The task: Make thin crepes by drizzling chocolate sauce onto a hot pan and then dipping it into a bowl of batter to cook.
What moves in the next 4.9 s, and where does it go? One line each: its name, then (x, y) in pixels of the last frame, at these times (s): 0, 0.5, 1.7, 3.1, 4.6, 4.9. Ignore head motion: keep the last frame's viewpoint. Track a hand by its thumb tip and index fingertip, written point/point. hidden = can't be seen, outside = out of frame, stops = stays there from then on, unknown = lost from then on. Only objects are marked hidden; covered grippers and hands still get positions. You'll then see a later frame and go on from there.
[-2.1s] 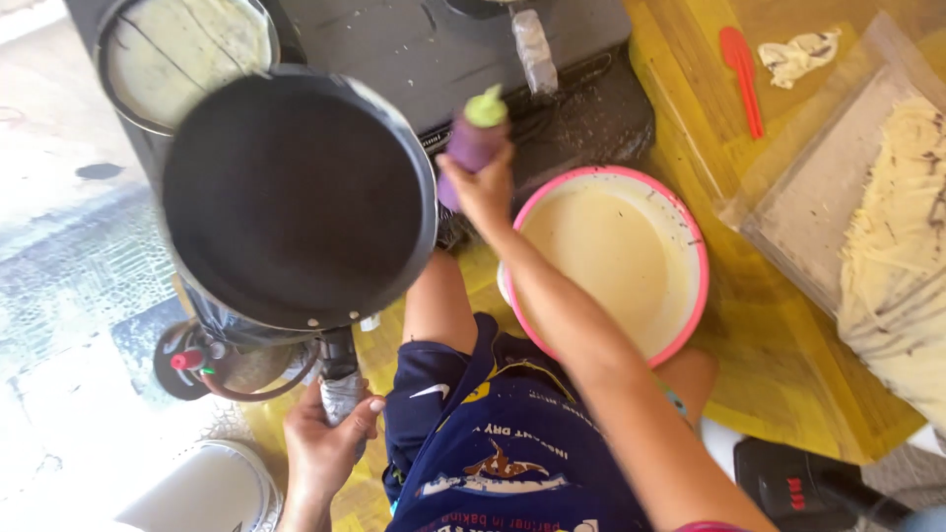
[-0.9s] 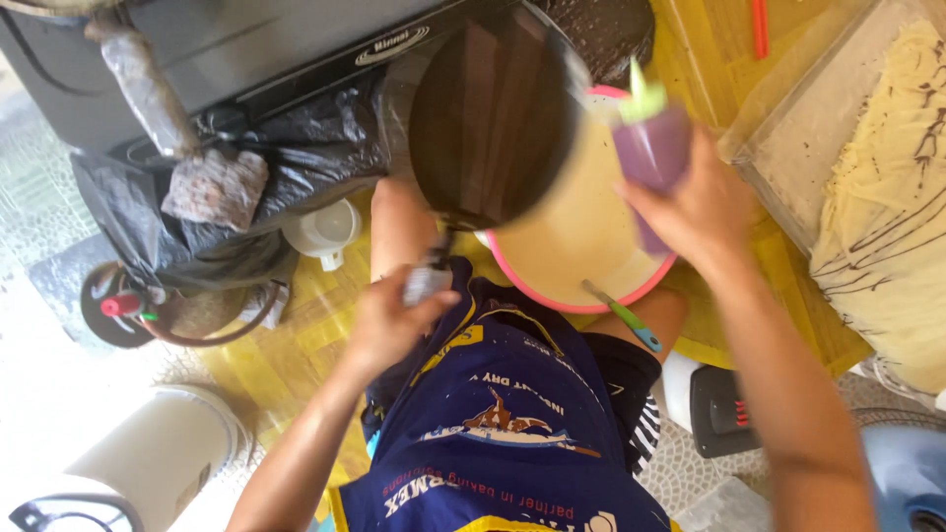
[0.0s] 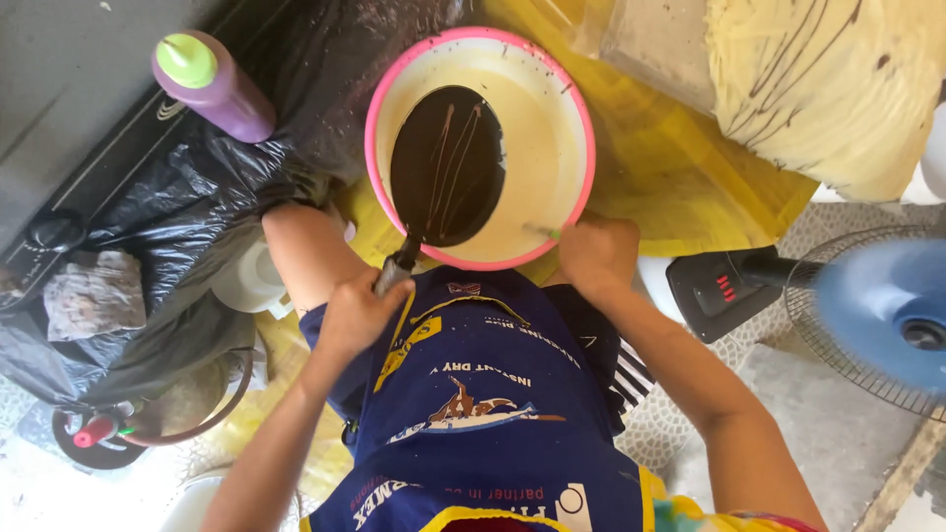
black frying pan with wrapped handle: (446, 168) (457, 148) (472, 74) (548, 155) (500, 154) (513, 174)
ladle with green handle: (550, 232) (590, 205) (562, 159) (565, 159) (539, 253) hidden
left hand: (414, 290)/(386, 292) (411, 240)/(374, 250) (465, 236)/(456, 239) (491, 287)/(482, 283) (431, 247)/(415, 258) (413, 234)/(405, 247)
right hand: (572, 233)/(573, 235) (653, 236)/(652, 220) (670, 231)/(652, 204) (649, 236)/(654, 199) (548, 268)/(554, 244) (253, 278)/(240, 242)

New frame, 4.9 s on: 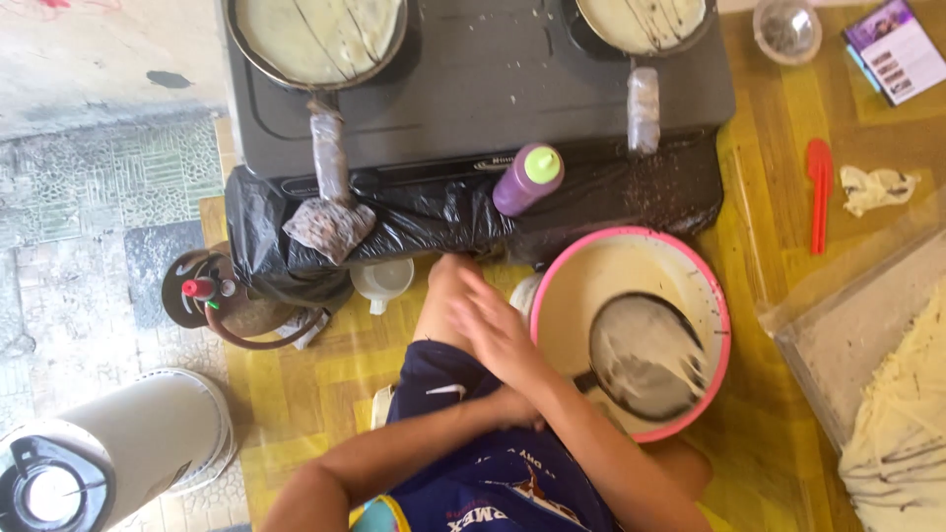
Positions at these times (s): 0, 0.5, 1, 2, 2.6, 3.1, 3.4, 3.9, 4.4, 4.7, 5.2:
black frying pan with wrapped handle: (646, 356) (557, 107) (357, 19) hidden (331, 61) (331, 61) (331, 61) (331, 61) (331, 61) (331, 61) hidden
black frying pan with wrapped handle: (316, 33) outside (661, 226) outside (654, 171) (383, 191) (476, 244) (610, 328) (560, 254) (447, 178) (605, 307)
purple squeeze bottle with green cap: (528, 179) (528, 179) (528, 179) (528, 179) (527, 176) (526, 173) (604, 254) (657, 419) (701, 306) (572, 214) (515, 178)
left hand: (546, 341)/(528, 344) (431, 202)/(425, 214) (343, 118)/(350, 139) (475, 313)/(470, 334) (664, 433)/(652, 391) (404, 370)/(396, 360) (442, 371)/(426, 397) (533, 406)/(510, 414) (484, 367)/(479, 384) (412, 354)/(408, 368) (496, 409)/(468, 420)
right hand: (463, 301)/(466, 268) (306, 70)/(289, 92) (674, 406)/(658, 405) outside (609, 393)/(642, 378) (488, 193)/(556, 157) (556, 268)/(612, 228) (636, 429)/(663, 383) (656, 311)/(716, 280) (538, 226)/(592, 195) (738, 362)/(733, 370)

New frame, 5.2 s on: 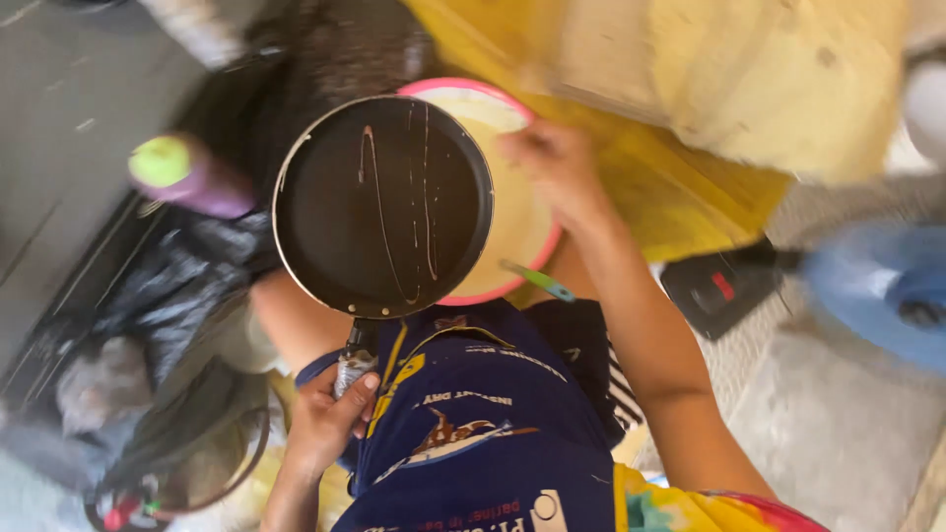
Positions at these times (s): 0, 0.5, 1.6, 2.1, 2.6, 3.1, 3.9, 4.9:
black frying pan with wrapped handle: (383, 207) (489, 203) (418, 201) (439, 183) (414, 162) (421, 133) (504, 196) (452, 174)
ladle with green handle: (537, 279) (537, 279) (535, 243) (560, 225) (528, 180) (526, 192) (558, 185) (529, 249)
left hand: (373, 375)/(360, 405) (448, 333)/(436, 372) (405, 324)/(389, 361) (397, 276)/(371, 298) (389, 258)/(393, 285) (434, 270)/(439, 286) (453, 293)/(442, 315) (388, 273)/(346, 295)
right hand: (501, 153)/(508, 160) (651, 358)/(652, 351) (561, 259)/(562, 262) (628, 256)/(622, 232) (621, 238)/(606, 200) (633, 255)/(616, 220) (616, 257)/(622, 224) (569, 278)/(573, 256)

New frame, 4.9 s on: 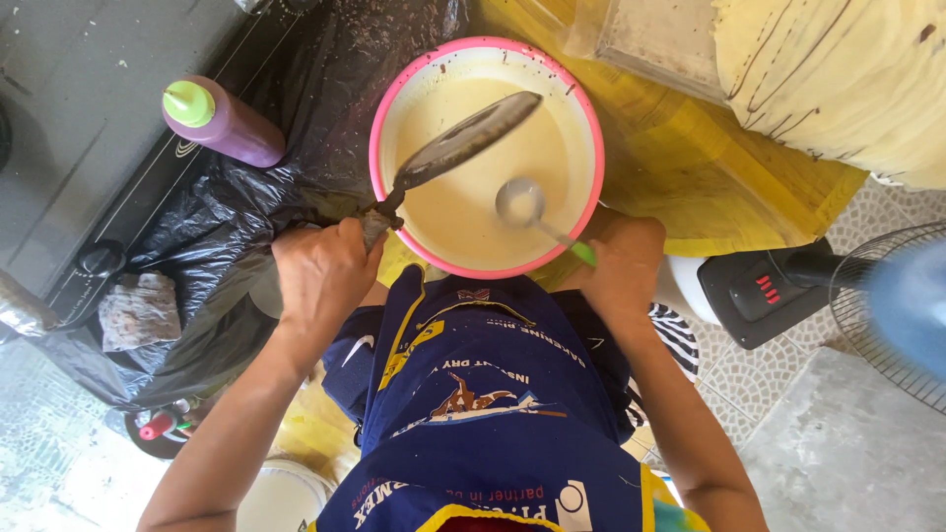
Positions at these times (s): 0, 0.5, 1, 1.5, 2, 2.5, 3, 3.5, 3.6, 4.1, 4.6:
black frying pan with wrapped handle: (466, 140) (484, 157) (468, 147) (383, 107) outside outside outside outside hidden hidden hidden
black frying pan with wrapped handle: hidden hidden hidden outside outside (774, 43) (864, 54) (402, 2) (253, 39) (83, 262) (418, 194)
purple squeeze bottle with green cap: (223, 123) (223, 123) (223, 123) (223, 123) (223, 123) (223, 123) (223, 123) (223, 123) (221, 119) (209, 103) (478, 214)
ladle with green handle: (547, 228) (539, 250) (557, 263) stops
left hand: (391, 236)/(346, 254) (405, 238)/(364, 258) (407, 249)/(381, 257) (396, 206)/(398, 248) outside outside (434, 199)/(459, 219) (553, 277)/(525, 216) (462, 281)/(444, 241) (256, 402)/(263, 411) (405, 313)/(396, 331)
right hand: (585, 262)/(593, 239) (564, 271)/(566, 273) (479, 151)/(481, 139) outside (592, 60)/(562, 52) (734, 234)/(713, 197) (813, 214)/(876, 173) (534, 229)/(512, 229) (434, 273)/(434, 271) (196, 151)/(232, 78) (471, 248)/(472, 185)

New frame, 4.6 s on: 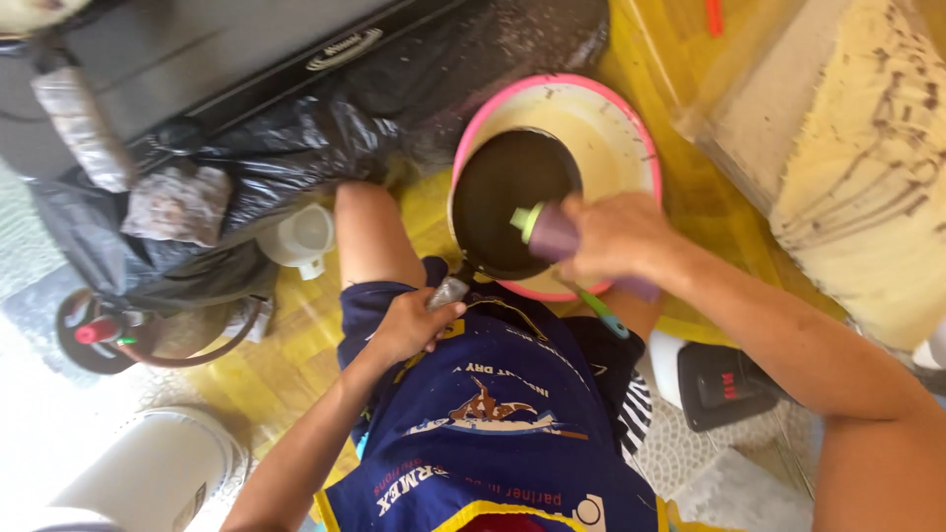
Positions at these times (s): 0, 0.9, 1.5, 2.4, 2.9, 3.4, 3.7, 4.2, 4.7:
black frying pan with wrapped handle: (516, 204) (255, 82) (482, 162) (559, 179) (539, 148) (581, 118) (603, 203) (614, 210) (662, 186)
purple squeeze bottle with green cap: (576, 244) (483, 81) (364, 73) stops
ladle with green handle: (599, 309) (599, 309) (569, 282) (645, 251) (679, 186) (676, 218) (673, 218) (698, 217) (711, 208)
left hand: (460, 308)/(442, 322) (330, 298)/(317, 302) (430, 307)/(409, 319) (489, 241)/(454, 250) (476, 221)/(461, 247) (524, 256)/(517, 264) (540, 243)/(522, 267) (526, 293)/(510, 292) (566, 305)/(551, 304)
right hand: (562, 272)/(575, 216) (446, 131)/(489, 73) (561, 299)/(573, 279) (688, 313)/(695, 284) (718, 275)/(726, 242) (736, 311)/(733, 284) (707, 301)/(720, 269) (703, 292)/(724, 265) (734, 302)/(749, 272)

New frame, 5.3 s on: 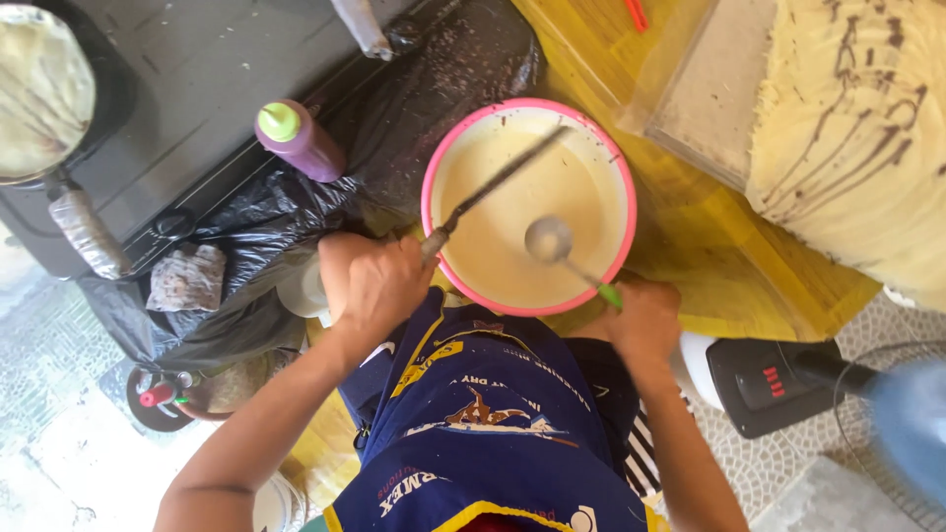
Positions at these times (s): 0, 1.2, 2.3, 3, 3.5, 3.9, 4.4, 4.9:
black frying pan with wrapped handle: (35, 96) (35, 96) (550, 48) outside outside outside outside outside
black frying pan with wrapped handle: (507, 173) (489, 187) (135, 131) hidden hidden hidden hidden hidden
ladle with green handle: (571, 263) hidden (615, 206) stops
left hand: (441, 258)/(411, 259) (400, 252)/(405, 260) (174, 255)/(254, 242) (341, 360)/(370, 366) (369, 292)/(392, 302) (393, 253)/(413, 265) (421, 264)/(441, 280) (538, 200)/(542, 202)
right hand: (611, 307)/(617, 291) (107, 216)/(146, 227) (657, 158)/(608, 146) (756, 26)/outside (827, 33)/outside (885, 62)/outside outside outside

